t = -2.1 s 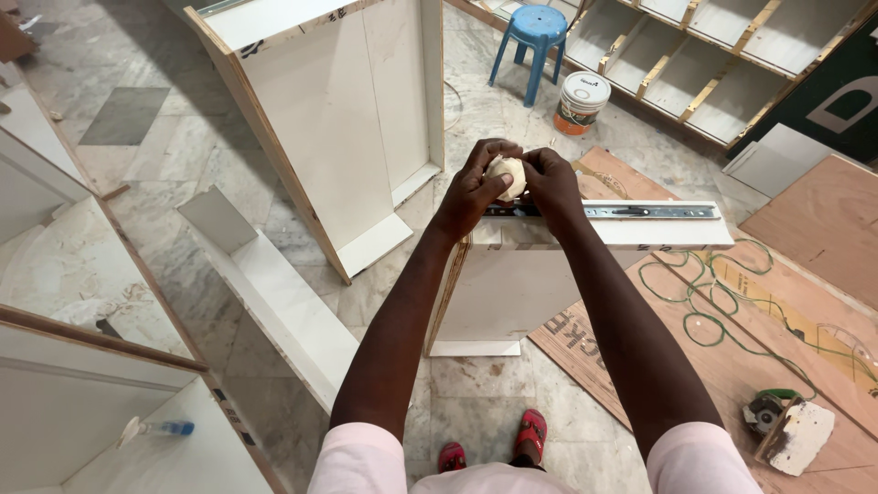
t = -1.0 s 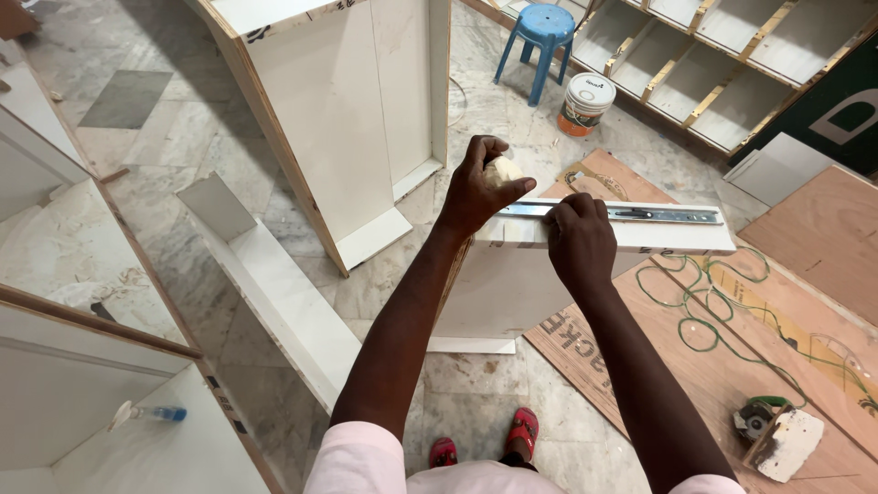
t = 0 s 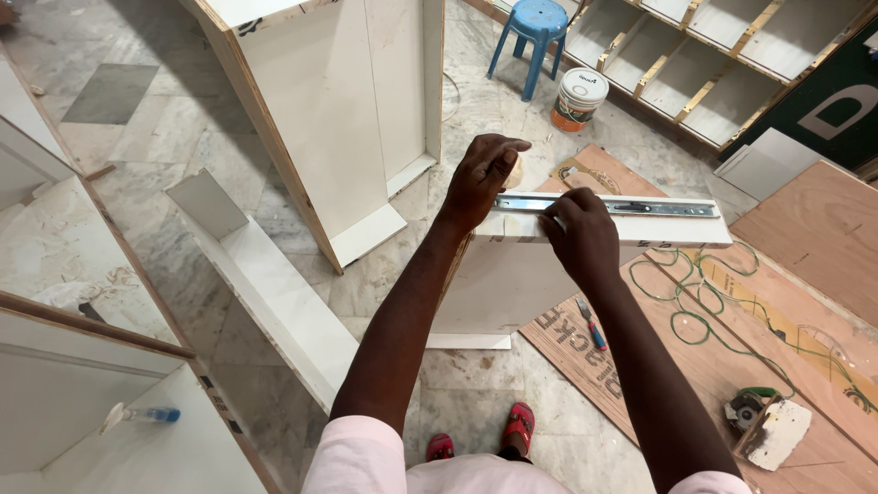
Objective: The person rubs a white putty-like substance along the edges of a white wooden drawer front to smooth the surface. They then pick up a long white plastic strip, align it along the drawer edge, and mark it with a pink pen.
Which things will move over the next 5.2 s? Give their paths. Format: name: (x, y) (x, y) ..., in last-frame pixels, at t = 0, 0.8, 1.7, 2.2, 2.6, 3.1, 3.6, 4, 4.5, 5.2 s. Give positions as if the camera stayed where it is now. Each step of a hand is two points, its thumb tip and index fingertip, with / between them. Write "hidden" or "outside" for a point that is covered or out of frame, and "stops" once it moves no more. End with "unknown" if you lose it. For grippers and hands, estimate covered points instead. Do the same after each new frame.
cream-white putty-like ball of wadded tape: (510, 170) (509, 166) (507, 155) (508, 160) (514, 165) (513, 165) (513, 167) (508, 161) (512, 162) (488, 159)
left hand: (517, 153)/(527, 144) (525, 179)/(525, 140) (518, 154)/(521, 134) (486, 136)/(523, 134) (492, 147)/(526, 133) (521, 166)/(524, 136) (509, 166)/(526, 145) (499, 153)/(510, 127) (517, 167)/(523, 139) (514, 158)/(501, 146)
right hand: (542, 217)/(553, 216) (540, 219)/(548, 216) (522, 274)/(524, 266) (497, 276)/(496, 278) (559, 173)/(554, 177) (557, 161)/(549, 164) (532, 157)/(530, 164) (540, 162)/(541, 155) (531, 147)/(510, 149) (519, 215)/(509, 209)

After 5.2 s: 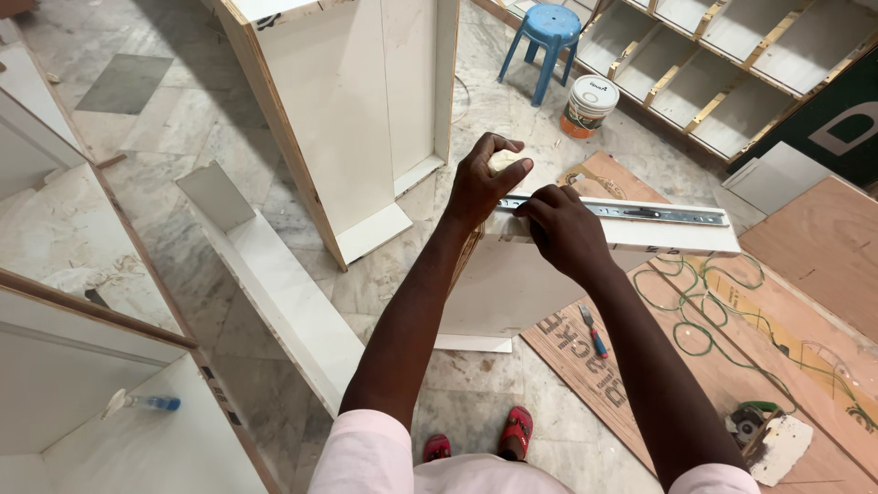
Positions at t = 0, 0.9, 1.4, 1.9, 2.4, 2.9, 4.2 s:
left hand: (529, 163)/(516, 151) (535, 171)/(521, 159) (537, 173)/(522, 159) (540, 173)/(522, 158) (541, 168)/(523, 155) (541, 170)/(523, 159) (546, 170)/(529, 165)
right hand: (532, 220)/(523, 214) (528, 228)/(515, 212) (533, 228)/(523, 213) (530, 251)/(536, 244) (531, 243)/(535, 236) (532, 267)/(527, 253) (561, 389)/(567, 384)

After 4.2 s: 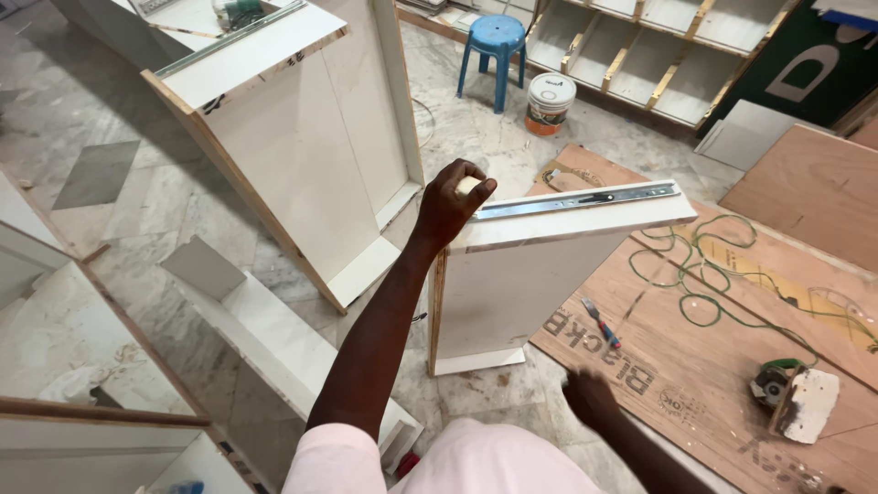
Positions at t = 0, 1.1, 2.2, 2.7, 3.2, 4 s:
cream-white putty-like ball of wadded tape: (469, 188) (482, 190) (489, 205) (477, 178) (465, 171) (474, 173)
left hand: (493, 182)/(478, 180) (474, 183)/(493, 170) (478, 211)/(502, 178) (476, 181)/(477, 157) (468, 174)/(462, 152) (463, 167)/(465, 152)
right hand: (564, 382)/(568, 375) (498, 187)/(499, 193) (499, 175)/(502, 163) (499, 191)/(498, 184) (498, 193)/(491, 188) (484, 201)/(491, 202)

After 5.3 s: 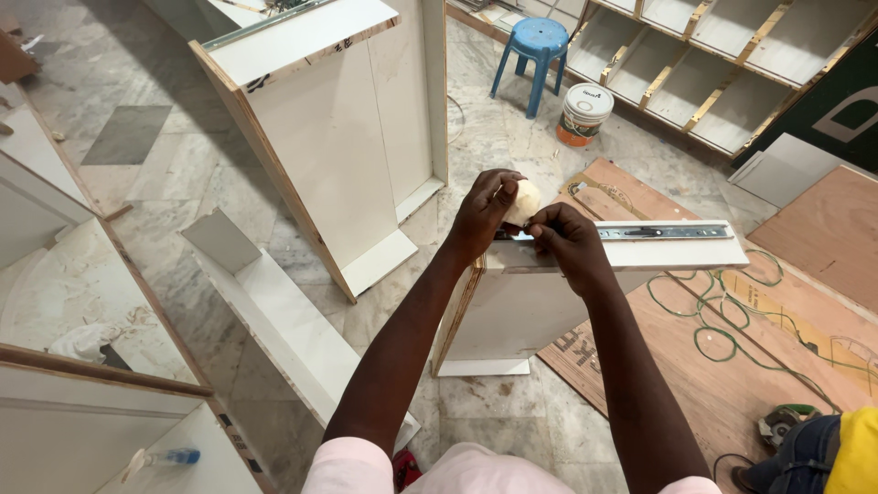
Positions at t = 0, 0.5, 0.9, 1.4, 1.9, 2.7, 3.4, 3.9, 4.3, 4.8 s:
left hand: (513, 179)/(524, 177) (507, 184)/(513, 176) (534, 218)/(535, 194) (554, 235)/(538, 189) (526, 187)/(532, 184) (499, 178)/(513, 173) (506, 187)/(516, 172) (513, 189)/(522, 174) (523, 192)/(531, 176) (504, 183)/(527, 174)
right hand: (534, 226)/(536, 225) (534, 221)/(540, 222) (555, 211)/(549, 205) (546, 208)/(539, 194) (545, 256)/(537, 247) (506, 251)/(508, 249) (501, 253)/(504, 245) (506, 276)/(506, 271) (499, 304)/(494, 292) (486, 331)/(480, 328)

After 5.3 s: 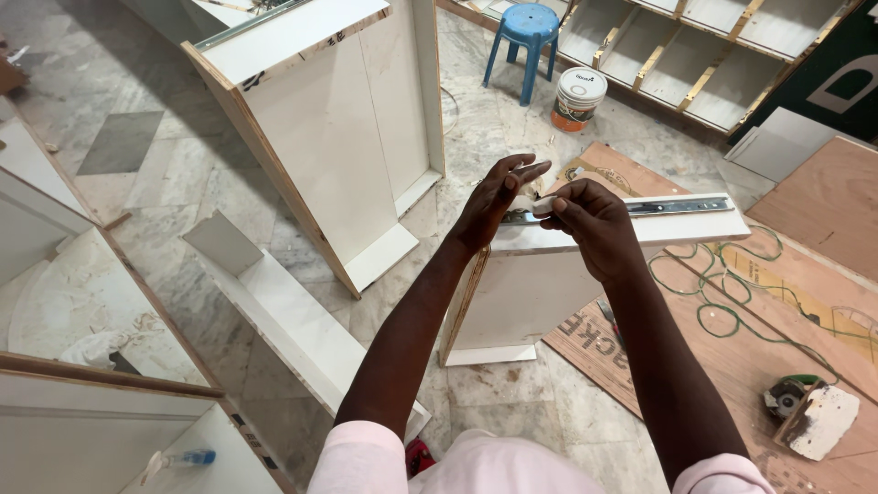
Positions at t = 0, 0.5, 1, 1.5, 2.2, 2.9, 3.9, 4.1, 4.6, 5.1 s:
cream-white putty-like ball of wadded tape: (523, 196) (523, 197) (537, 192) (535, 195) (534, 198) (534, 204) (538, 207) (534, 202) (530, 206) (529, 214)
left hand: (510, 177)/(536, 162) (499, 170)/(531, 157) (537, 195)/(548, 174) (537, 199)/(545, 159) (544, 211)/(539, 181) (546, 227)/(539, 190) (546, 234)/(546, 179) (544, 225)/(533, 173) (539, 205)/(530, 187) (535, 197)/(550, 192)
right hand: (559, 202)/(556, 200) (579, 187)/(573, 190) (558, 183)/(556, 185) (561, 179)/(562, 182) (569, 189)/(575, 184) (564, 176)/(566, 181) (559, 187)/(558, 193) (579, 187)/(575, 175) (517, 232)/(551, 186) (518, 235)/(547, 197)

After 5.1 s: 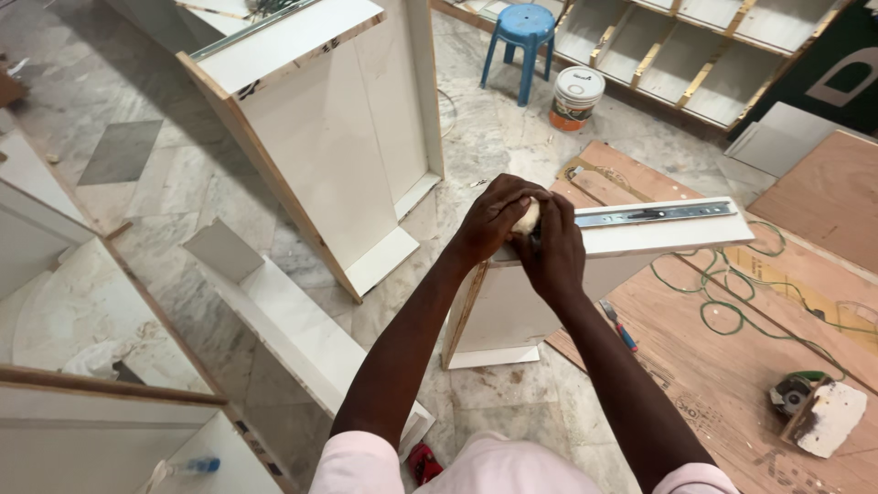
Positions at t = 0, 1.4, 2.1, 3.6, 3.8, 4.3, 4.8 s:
cream-white putty-like ball of wadded tape: (524, 215) (527, 203) (525, 210) (473, 388) (483, 393) (519, 373) (525, 391)
left hand: (529, 199)/(545, 194) (521, 183)/(538, 181) (521, 187)/(536, 189) (468, 357)/(479, 374) (474, 362)/(486, 373) (498, 360)/(515, 357) (517, 380)/(509, 373)
right hand: (514, 236)/(542, 198) (514, 221)/(538, 188) (569, 221)/(579, 209) (561, 236)/(559, 194) (575, 254)/(561, 186) (599, 243)/(564, 187) (590, 219)/(562, 173)

